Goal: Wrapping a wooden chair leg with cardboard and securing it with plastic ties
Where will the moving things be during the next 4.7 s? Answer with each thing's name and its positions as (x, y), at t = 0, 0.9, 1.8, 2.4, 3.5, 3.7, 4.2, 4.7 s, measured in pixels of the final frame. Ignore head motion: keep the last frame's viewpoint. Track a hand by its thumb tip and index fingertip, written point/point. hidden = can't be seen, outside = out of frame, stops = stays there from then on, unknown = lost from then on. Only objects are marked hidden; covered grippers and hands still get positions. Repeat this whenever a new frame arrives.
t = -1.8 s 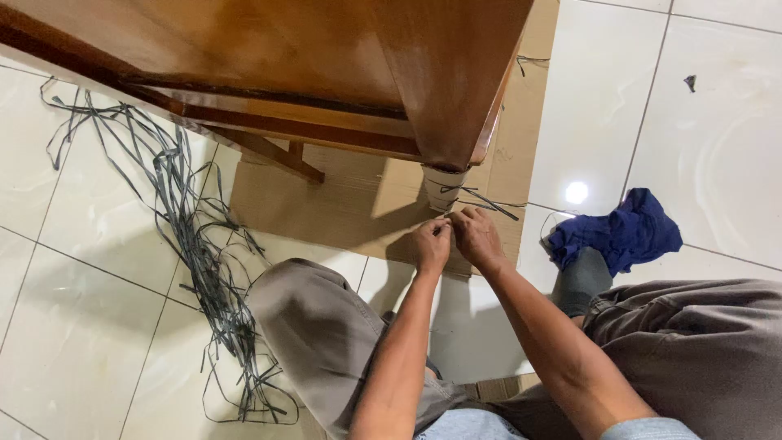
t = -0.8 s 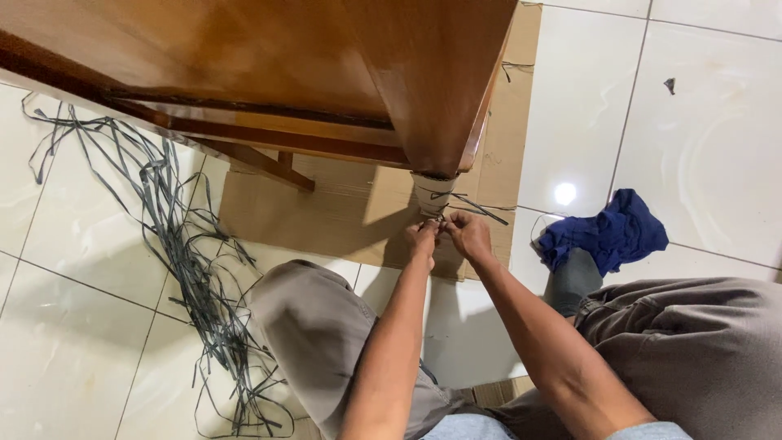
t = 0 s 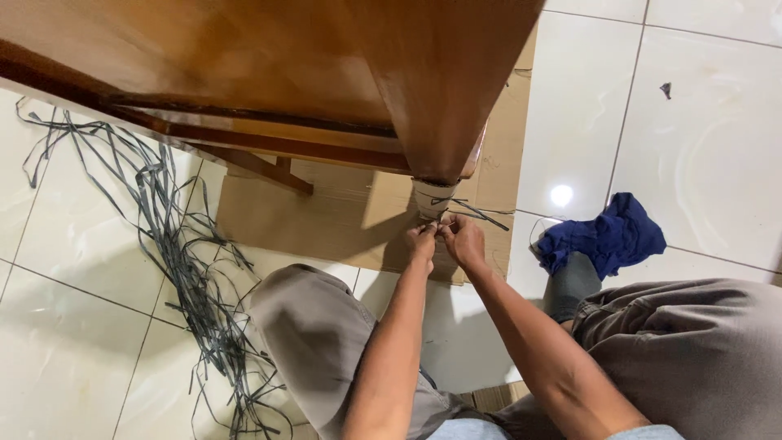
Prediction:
varnished wooden chair: (305, 90) (305, 90) (305, 90) (305, 90) (263, 85) (265, 68) (285, 48) (334, 10)
black plastic tie: (436, 224) (434, 221) (433, 218) (436, 217) outside stops
left hand: (437, 221)/(437, 228) (437, 227)/(434, 223) (422, 221)/(418, 223) (417, 216)/(410, 214) (170, 158)/(157, 164) (133, 137)/(129, 139) (150, 134)/(165, 120) (264, 157)/(246, 128)
right hand: (441, 229)/(443, 226) (442, 230)/(440, 224) (449, 225)/(450, 224) (452, 237)/(457, 238) (405, 177)/(461, 128) (412, 191)/(455, 134) (454, 125)/(487, 56) (537, 41)/outside

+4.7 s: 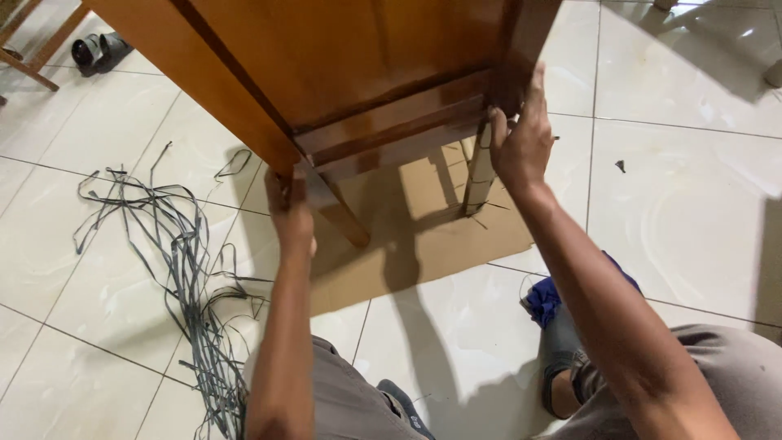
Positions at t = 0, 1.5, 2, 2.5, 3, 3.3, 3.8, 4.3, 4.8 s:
varnished wooden chair: (360, 86) (427, 122) stops
left hand: (300, 180)/(289, 159) (501, 252)/(498, 237) (494, 291)/(498, 289) (550, 344)/(554, 345) (561, 369)/(561, 370) (608, 389)/(603, 389) (621, 413)/(611, 406) (636, 420)/(634, 414) (634, 414)/(632, 409)
right hand: (501, 111)/(543, 63) (514, 217)/(499, 216) (531, 252)/(513, 251) (593, 315)/(577, 312) (591, 333)/(584, 326) (605, 357)/(599, 354) (631, 403)/(625, 401) (632, 425)/(633, 422) outside

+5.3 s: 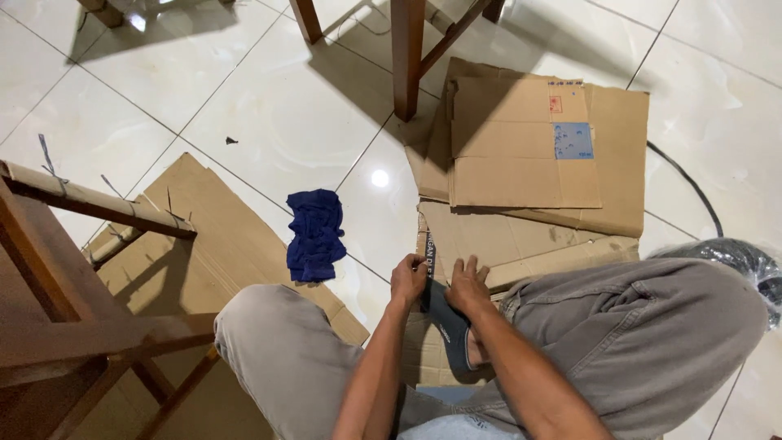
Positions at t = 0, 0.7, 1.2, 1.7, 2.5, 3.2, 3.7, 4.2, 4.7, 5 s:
wide folded cardboard piece: (556, 260) (556, 260) (556, 260) (556, 260) (548, 264) (434, 240) (355, 215) (208, 312) (166, 339) (170, 341)
narrow cardboard strip with yellow print: hidden (512, 290) (461, 293) (421, 242) (371, 254) (309, 255) (333, 255) (310, 278) stops
left hand: (424, 264)/(423, 261) (421, 266)/(421, 263) (427, 263)/(426, 261) (438, 253)/(431, 244) (376, 245)/(367, 251) (313, 245)/(313, 253) (355, 270)/(331, 265) (265, 307)/(243, 304) (191, 343)/(186, 342) (187, 339)/(167, 341)
right hand: (449, 287)/(463, 260) (476, 310)/(478, 301) (479, 302)/(483, 291) (408, 207)/(407, 209) (477, 309)/(480, 306) (409, 209)/(413, 212) (355, 147)/(355, 157) (195, 252)/(190, 260) (144, 302)/(136, 300) (139, 310)/(132, 304)

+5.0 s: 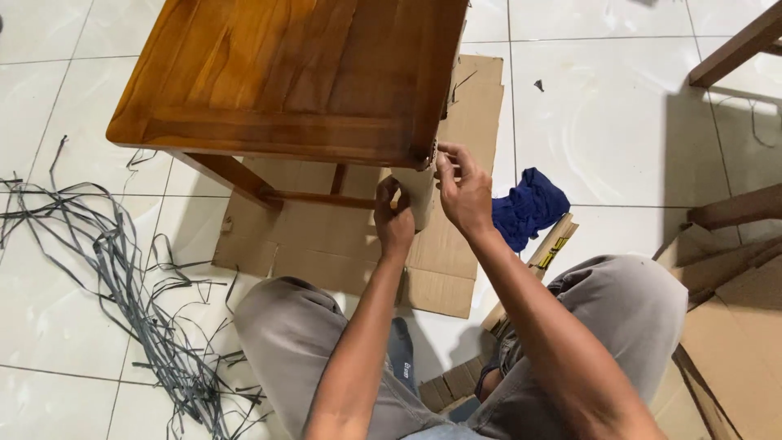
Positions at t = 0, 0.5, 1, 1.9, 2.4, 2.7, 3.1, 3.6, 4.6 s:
left hand: (408, 194)/(400, 181) (422, 183)/(406, 170) (406, 174)/(417, 168) (419, 188)/(421, 183) (413, 198)/(405, 179) (427, 222)/(396, 184) (386, 242)/(381, 215) (345, 281)/(339, 268) (294, 326)/(282, 324)
right hand: (440, 157)/(438, 148) (427, 190)/(438, 158) (425, 188)/(433, 158) (414, 199)/(424, 179) (408, 209)/(428, 189) (413, 216)/(448, 178) (415, 285)/(442, 273) (368, 317)/(382, 301) (363, 324)/(373, 309)

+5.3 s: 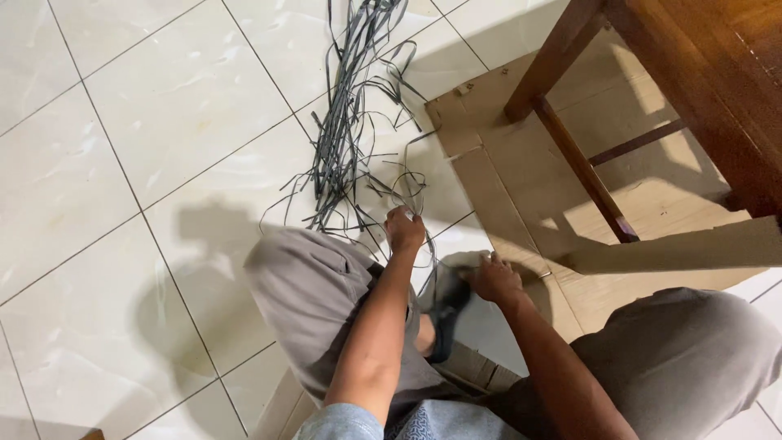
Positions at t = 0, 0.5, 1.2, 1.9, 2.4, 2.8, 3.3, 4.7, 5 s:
black plastic tie: hidden hidden hidden hidden (403, 191) (471, 205) (588, 233) (689, 270) (648, 253)
left hand: (416, 217)/(409, 209) (378, 189)/(346, 174) (409, 218)/(409, 204) (377, 231)/(377, 220) (402, 184)/(405, 187) (471, 196)/(474, 198) (571, 250)/(572, 251) (707, 258)/(718, 241) (668, 242)/(683, 237)
right hand: (467, 273)/(482, 256) (453, 278)/(482, 256) (452, 277)/(485, 255) (453, 280)/(474, 259) (460, 269)/(468, 264) (491, 203)/(487, 202) (597, 242)/(589, 237) (726, 284)/(738, 268) (717, 279)/(749, 270)

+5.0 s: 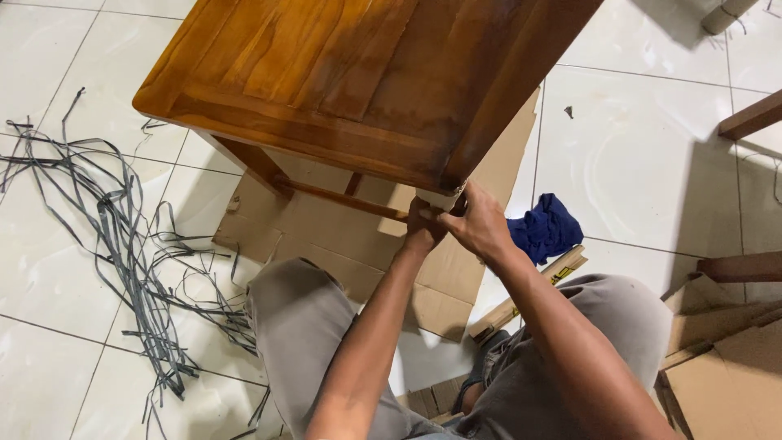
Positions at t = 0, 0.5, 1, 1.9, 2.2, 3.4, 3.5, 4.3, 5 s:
black plastic tie: (434, 214) (416, 210) (416, 204) (414, 197) (414, 205) (432, 220) (432, 220) (439, 226) (442, 227)
left hand: (436, 198)/(441, 188) (442, 230)/(435, 188) (417, 188)/(423, 180) (409, 195)/(411, 198) (403, 207)/(404, 210) (431, 237)/(435, 239) (431, 236)/(436, 238) (438, 239)/(443, 241) (443, 240)/(446, 239)
right hand: (439, 220)/(450, 198) (436, 219)/(447, 202) (430, 212)/(446, 197) (432, 222)/(452, 199) (435, 219)/(455, 200) (445, 220)/(454, 203) (444, 220)/(452, 201) (451, 249)/(447, 247) (454, 257)/(455, 256)

